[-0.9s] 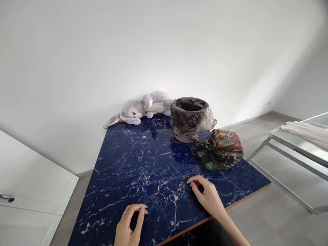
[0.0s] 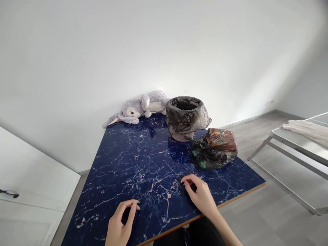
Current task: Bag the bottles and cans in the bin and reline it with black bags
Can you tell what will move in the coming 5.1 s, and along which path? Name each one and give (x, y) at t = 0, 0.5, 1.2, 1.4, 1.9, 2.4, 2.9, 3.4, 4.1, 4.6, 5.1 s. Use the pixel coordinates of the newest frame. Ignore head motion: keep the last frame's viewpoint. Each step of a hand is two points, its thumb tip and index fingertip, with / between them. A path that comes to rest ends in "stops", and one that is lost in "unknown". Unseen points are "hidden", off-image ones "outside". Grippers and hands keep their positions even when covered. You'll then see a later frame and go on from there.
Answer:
black plastic bag: (214, 149) (214, 149) (215, 147) (215, 148) (200, 159) (195, 174) stops
orange soda can: hidden hidden hidden hidden (204, 155) (200, 166) stops
orange soda can: hidden hidden hidden hidden (203, 143) (195, 152) stops
left hand: (136, 205)/(137, 203) (135, 206)/(137, 203) (137, 206)/(139, 202) (137, 206)/(139, 204) (136, 207)/(139, 205) (137, 206)/(139, 205) (137, 207)/(139, 205) (138, 206)/(138, 206) (136, 202)/(133, 203) (138, 203)/(132, 216) (144, 208)/(142, 211)
right hand: (186, 181)/(182, 182) (187, 180)/(183, 179) (203, 161)/(202, 158) (201, 162)/(200, 160) (190, 182)/(189, 178) (193, 209)/(189, 204) (210, 231)/(202, 223) (203, 240)/(196, 234) (211, 236)/(203, 234) (204, 239)/(196, 235) (190, 233)/(181, 216)

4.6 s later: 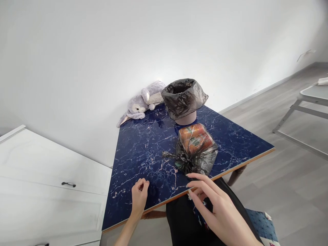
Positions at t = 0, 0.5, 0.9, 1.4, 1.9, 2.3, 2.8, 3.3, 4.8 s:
black plastic bag: (195, 150) (195, 150) (195, 150) (191, 149) (195, 151) (196, 151) (186, 149) (180, 156) (179, 155)
orange soda can: (198, 143) (198, 143) (198, 143) (198, 143) (198, 143) (198, 143) (189, 137) (187, 137) (189, 146)
orange soda can: (192, 131) (192, 131) (192, 131) (192, 131) (192, 131) (192, 131) (190, 129) (188, 128) (183, 130)
left hand: (150, 178)/(148, 187) (154, 181)/(154, 183) (154, 181)/(154, 184) (166, 185)/(170, 180) (180, 169)/(182, 160) (187, 167)/(183, 166) (162, 157)/(161, 161) (163, 172)/(162, 164) (169, 175)/(171, 177)
right hand: (192, 192)/(187, 191) (185, 191)/(179, 181) (181, 185)/(178, 176) (193, 171)/(185, 166) (204, 162)/(188, 157) (203, 160)/(195, 160) (197, 142)/(197, 143) (196, 144)/(195, 137) (210, 140)/(212, 139)

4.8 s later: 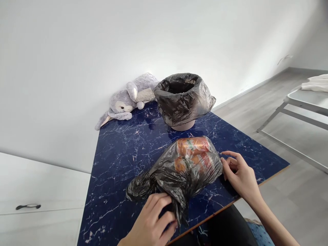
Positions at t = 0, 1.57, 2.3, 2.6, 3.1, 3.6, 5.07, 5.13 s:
black plastic bag: (179, 174) (182, 182) (182, 180) (181, 185) (185, 185) (181, 187) (187, 182) (187, 182)
orange soda can: (193, 162) (193, 162) (193, 172) (185, 185) (116, 216) (93, 180) (90, 178) (90, 178)
left hand: (171, 217)/(175, 224) (174, 204)/(179, 201) (179, 187)/(184, 163) (172, 200)/(169, 175) (103, 234)/(101, 204) (95, 181)/(89, 167) (168, 186)/(175, 161) (175, 185)/(179, 157)

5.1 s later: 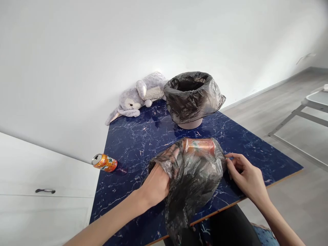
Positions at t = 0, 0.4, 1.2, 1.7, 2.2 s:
black plastic bag: (192, 178) (190, 177) (185, 180) (182, 180) (182, 180)
orange soda can: (199, 146) (201, 146) (157, 170) (94, 189) (95, 184)
left hand: (181, 177)/(186, 151) (186, 147)/(196, 140) (157, 177)/(158, 159) (90, 196)/(81, 173) (94, 180)/(80, 174)

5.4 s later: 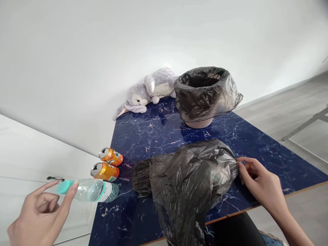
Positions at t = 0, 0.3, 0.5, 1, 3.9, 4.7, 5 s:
black plastic bag: (190, 181) (190, 182) (189, 183) (196, 176) (194, 190) (202, 193) (198, 193)
clear plastic bottle with teal cap: hidden hidden hidden hidden hidden (130, 180) (112, 163)
right hand: (238, 164)/(237, 163) (238, 164)/(237, 163) (238, 165)/(237, 163) (238, 164)/(237, 163) (242, 162)/(242, 167) (254, 157)/(256, 165) (252, 158)/(252, 167)

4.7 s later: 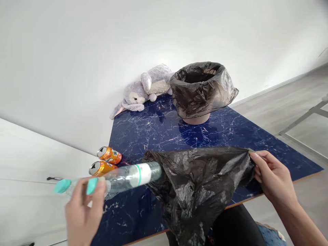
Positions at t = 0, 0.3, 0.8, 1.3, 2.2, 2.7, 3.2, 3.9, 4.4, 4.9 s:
black plastic bag: (199, 188) (195, 188) (193, 187) (193, 188) (185, 183) (189, 195) (180, 197) (185, 194) (177, 180) (175, 173)
clear plastic bottle with teal cap: (127, 178) (109, 162) (108, 158) stops
left hand: (105, 180)/(100, 184) (100, 160)/(87, 168) (97, 150)/(81, 154) (151, 184)/(143, 184) (145, 170)/(149, 162) (157, 203)/(151, 209) (138, 227)/(135, 236) (171, 182)/(168, 162) (155, 157)/(155, 146) outside/(195, 190)
right hand: (248, 151)/(251, 159) (246, 152)/(247, 161) (245, 153)/(245, 161) (243, 155)/(242, 161) (233, 157)/(238, 156) (217, 179)/(214, 161) (215, 191)/(215, 168) (199, 181)/(197, 161) (191, 162)/(190, 147) (193, 156)/(194, 142)

